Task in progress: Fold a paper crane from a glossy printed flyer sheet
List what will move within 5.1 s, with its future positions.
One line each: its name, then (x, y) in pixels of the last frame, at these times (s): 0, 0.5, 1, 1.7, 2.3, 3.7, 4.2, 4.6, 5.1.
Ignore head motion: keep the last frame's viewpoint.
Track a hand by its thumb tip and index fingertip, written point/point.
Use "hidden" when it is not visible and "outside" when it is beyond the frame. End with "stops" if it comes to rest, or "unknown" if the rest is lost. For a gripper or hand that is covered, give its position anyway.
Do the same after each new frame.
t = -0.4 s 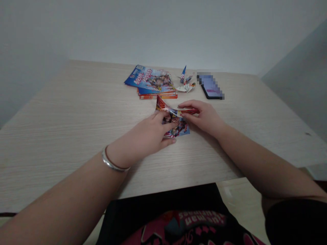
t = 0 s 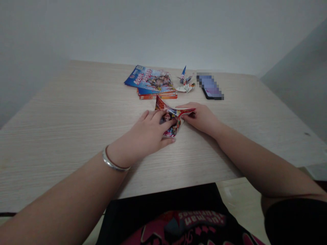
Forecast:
creased colorful square flyer sheet: (172, 117) (176, 117) (176, 110) (176, 108) (174, 112) (173, 113) (173, 112) (176, 110) (178, 112)
left hand: (173, 138)/(174, 122) (177, 138)/(175, 119) (178, 120)/(178, 123) (174, 110)/(176, 109) (176, 126)/(175, 114) (172, 117)/(178, 106) (177, 118)/(177, 106) (175, 115)/(178, 109) (173, 114)/(176, 110)
right hand: (182, 116)/(173, 112) (182, 114)/(183, 112) (181, 110)/(179, 110) (179, 118)/(178, 106) (180, 116)/(182, 112) (181, 115)/(177, 115) (180, 114)/(178, 113) (183, 110)/(179, 111) (184, 113)/(180, 104)

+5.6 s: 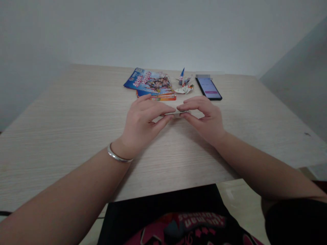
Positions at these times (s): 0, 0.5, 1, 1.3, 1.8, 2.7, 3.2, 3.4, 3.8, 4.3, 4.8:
left hand: (171, 115)/(175, 113) (174, 117)/(173, 119) (175, 116)/(172, 121) (173, 118)/(172, 116) (170, 117)/(168, 116) (172, 118)/(168, 119) (173, 114)/(171, 118) (173, 115)/(168, 121) (172, 113)/(166, 119) (173, 113)/(168, 118) (169, 109)/(169, 109)
right hand: (181, 113)/(178, 112) (178, 116)/(179, 117) (176, 119)/(177, 120) (180, 116)/(182, 118) (183, 113)/(184, 115) (178, 115)/(180, 117) (178, 115)/(178, 119) (177, 115)/(178, 118) (184, 113)/(183, 115) (185, 113)/(185, 114) (190, 99)/(187, 98)

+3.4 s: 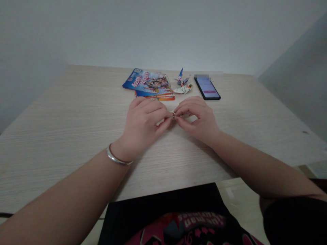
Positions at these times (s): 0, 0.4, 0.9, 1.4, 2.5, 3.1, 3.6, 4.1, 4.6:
creased colorful square flyer sheet: (173, 114) (175, 112) (175, 112) (176, 108) (177, 109) (173, 118) (172, 120) stops
left hand: (172, 116)/(167, 122) (170, 114)/(165, 120) (172, 114)/(166, 119) (167, 110)/(168, 110) (169, 122)/(173, 113) (173, 137)/(176, 128) (172, 138)/(175, 133) (171, 137)/(169, 132) (172, 137)/(176, 132)
right hand: (176, 116)/(176, 119) (182, 114)/(182, 115) (183, 114)/(183, 115) (188, 100)/(185, 98) (185, 104)/(182, 101) (180, 109)/(179, 104) (179, 116)/(177, 105) (183, 124)/(182, 124) (182, 127)/(179, 129)

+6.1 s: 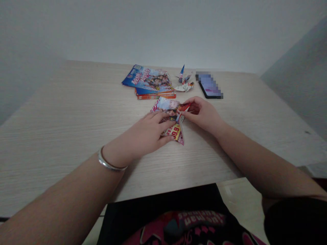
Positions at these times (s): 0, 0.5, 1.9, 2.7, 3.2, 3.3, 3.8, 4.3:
creased colorful square flyer sheet: (172, 117) (172, 118) (172, 122) (172, 123) (166, 120) (167, 122) (170, 124) (174, 116)
left hand: (174, 136)/(177, 124) (175, 138)/(173, 115) (178, 136)/(171, 105) (175, 137)/(173, 102) (157, 115)/(151, 88) (157, 116)/(157, 96) (155, 119)/(157, 119) (175, 132)/(175, 97)
right hand: (179, 113)/(183, 107) (180, 113)/(179, 106) (183, 122)/(178, 116) (178, 118)/(179, 118) (180, 119)/(185, 118) (180, 119)/(185, 119) (182, 119)/(188, 118) (184, 116)/(188, 115)

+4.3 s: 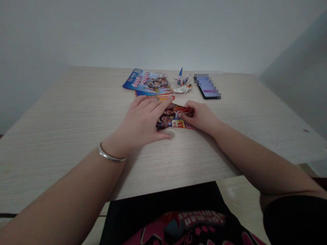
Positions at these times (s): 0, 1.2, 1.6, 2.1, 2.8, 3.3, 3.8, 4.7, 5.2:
creased colorful square flyer sheet: (171, 116) (171, 115) (171, 113) (171, 109) (175, 112) (175, 114) (174, 115) (172, 110) (172, 107)
left hand: (172, 132)/(171, 99) (167, 127)/(172, 99) (167, 121)/(164, 107) (174, 114)/(173, 101) (171, 116)/(172, 110) (172, 119)/(174, 114) (171, 119)/(171, 119) (172, 116)/(170, 118) (171, 116)/(167, 120)
right hand: (180, 116)/(185, 115) (179, 121)/(174, 112) (176, 118)/(172, 110) (177, 112)/(173, 107) (178, 115)/(177, 109) (179, 113)/(177, 111) (178, 116)/(176, 111) (171, 119)/(174, 120) (173, 117)/(174, 118)

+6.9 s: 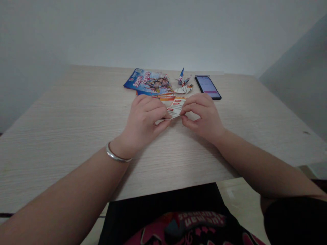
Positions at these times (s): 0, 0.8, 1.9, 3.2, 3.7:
creased colorful square flyer sheet: (175, 108) (176, 108) (176, 113) (174, 117) (178, 121)
left hand: (173, 118)/(166, 122) (169, 113)/(163, 118) (157, 115)/(162, 109) (176, 135)/(178, 125) (177, 140)/(175, 131)
right hand: (182, 114)/(181, 116) (185, 113)/(183, 109) (184, 112)/(184, 101) (178, 110)/(181, 91) (185, 107)/(182, 103)

